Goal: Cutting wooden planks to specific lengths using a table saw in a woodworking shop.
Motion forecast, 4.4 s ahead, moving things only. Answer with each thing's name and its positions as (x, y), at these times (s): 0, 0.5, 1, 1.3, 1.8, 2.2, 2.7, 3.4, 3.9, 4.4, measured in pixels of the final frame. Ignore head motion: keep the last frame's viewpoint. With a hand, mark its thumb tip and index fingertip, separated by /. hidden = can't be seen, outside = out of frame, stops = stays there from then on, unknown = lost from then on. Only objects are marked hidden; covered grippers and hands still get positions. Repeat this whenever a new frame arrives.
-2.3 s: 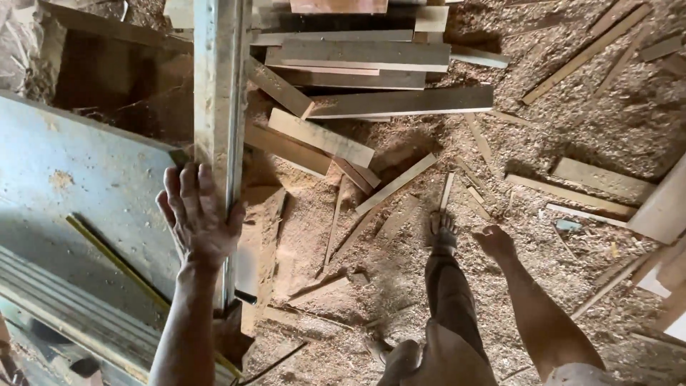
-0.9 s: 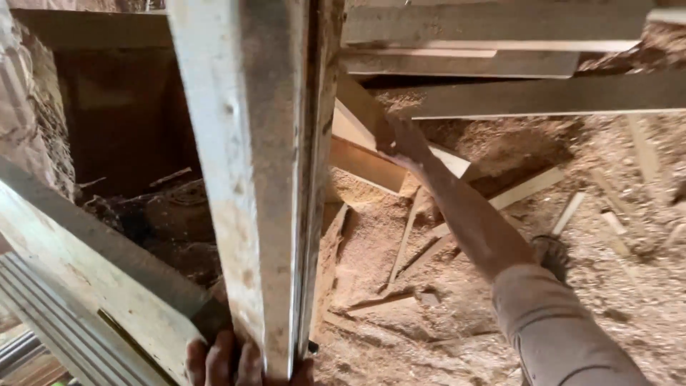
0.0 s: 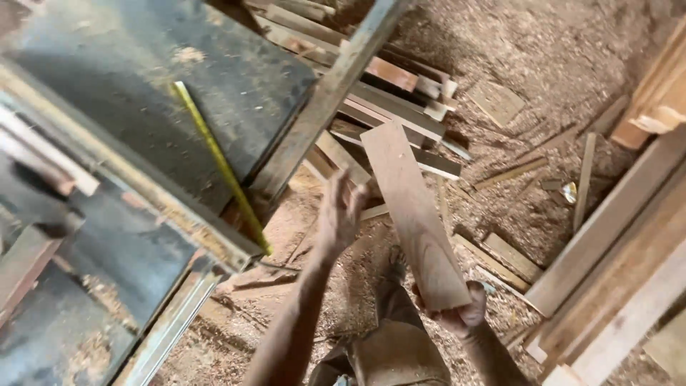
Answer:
tan wooden plank: (415, 214) outside outside outside outside outside outside outside outside outside
left hand: (357, 185)/(345, 163) outside outside/(182, 385) (222, 374)/(179, 353) (179, 340)/(152, 320) (162, 323)/(133, 301) (152, 313)/(125, 291) (142, 300)/(111, 277) (126, 286)/(100, 265) (89, 287)/(67, 265)
right hand: (470, 289)/(426, 269) outside outside/(230, 370) (196, 356)/(208, 302) (156, 326)/(153, 284) (141, 308)/(133, 268) (129, 297)/(117, 262) (113, 284)/(100, 250) (104, 267)/(90, 238) (131, 270)/(135, 239)

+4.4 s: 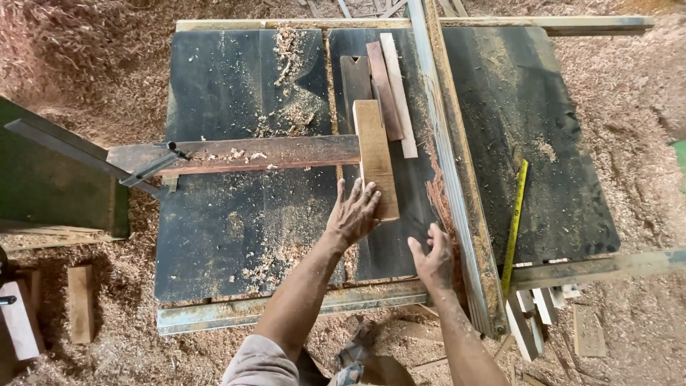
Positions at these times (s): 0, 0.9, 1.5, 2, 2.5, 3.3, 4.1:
tan wooden plank: (375, 160) (373, 139) (374, 122) (373, 109) (376, 95) (343, 55) (417, 235)
left hand: (377, 223)/(378, 194) (373, 196)/(373, 167) (374, 169)/(373, 141) (370, 150)/(370, 123) (366, 131)/(366, 104) (317, 70)/(304, 58) (419, 315)/(415, 287)
right hand: (408, 241)/(430, 225) (421, 236)/(438, 228) (421, 237)/(441, 226) (421, 235)/(442, 226) (422, 233)/(444, 224) (428, 235)/(448, 225) (424, 291)/(430, 274)

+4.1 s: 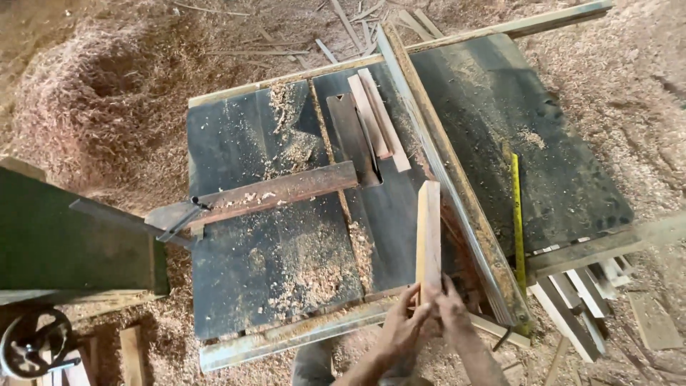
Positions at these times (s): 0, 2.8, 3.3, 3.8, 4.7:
tan wooden plank: (430, 241) (110, 378) stops
left hand: (428, 306)/(423, 283) outside unknown

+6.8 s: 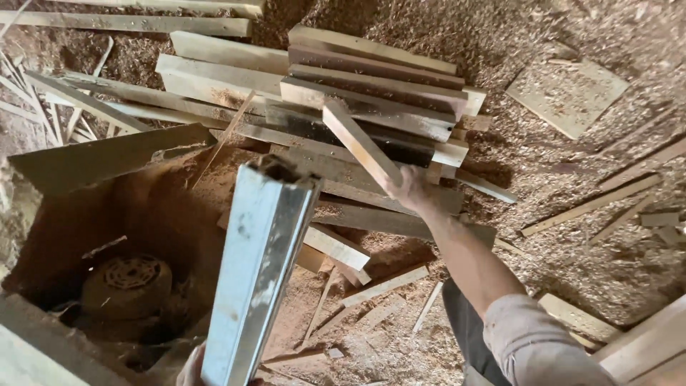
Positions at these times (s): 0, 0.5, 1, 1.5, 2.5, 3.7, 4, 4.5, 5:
pinkish wooden plank with yellow stain: (362, 146) (484, 305) outside outside outside outside outside outside outside
left hand: (258, 367)/(205, 333) outside outside outside outside outside outside outside outside
right hand: (383, 180)/(398, 181) (501, 339)/(513, 328) outside outside outside outside outside outside outside

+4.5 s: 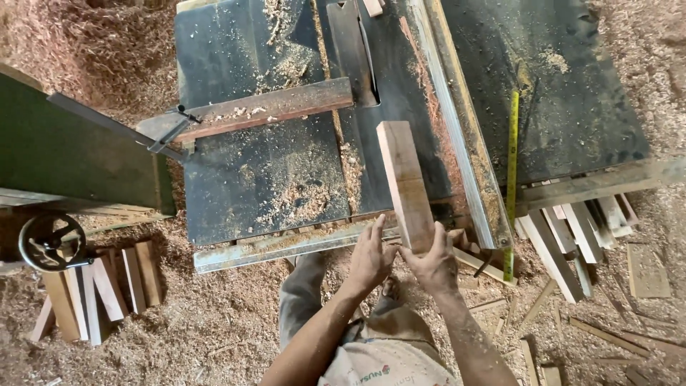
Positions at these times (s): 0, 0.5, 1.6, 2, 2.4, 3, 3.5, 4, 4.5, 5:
pinkish wooden plank with yellow stain: (405, 187) (390, 159) (371, 127) (366, 117) (362, 103) (357, 89) (355, 75) (351, 61) (345, 46) (341, 34)
left hand: (396, 250)/(382, 214) (392, 233)/(393, 198) (375, 202)/(373, 169) (369, 188)/(369, 156) (364, 170)/(363, 140) (364, 150)/(359, 124) (364, 137)/(356, 110) (359, 120)/(353, 96) (355, 104)/(349, 79) (349, 88)/(346, 64)
right hand: (395, 251)/(431, 222) (385, 222)/(416, 193) (369, 179)/(393, 162) (369, 173)/(390, 150) (366, 157)/(387, 136) (385, 150)/(410, 136) (412, 157)/(427, 146) stops

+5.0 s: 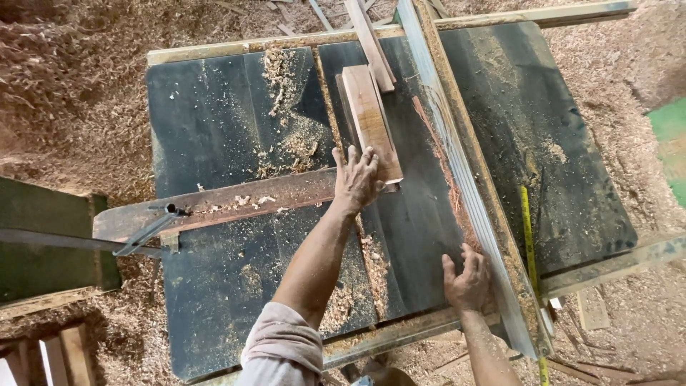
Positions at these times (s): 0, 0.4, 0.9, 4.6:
pinkish wooden plank with yellow stain: (371, 127) (367, 115) (362, 97) hidden
left hand: (380, 184)/(375, 157) (377, 173)/(371, 146) (377, 155)/(368, 123) outside
right hand: (445, 257)/(463, 245) (445, 255)/(463, 244) (447, 255)/(466, 243) outside

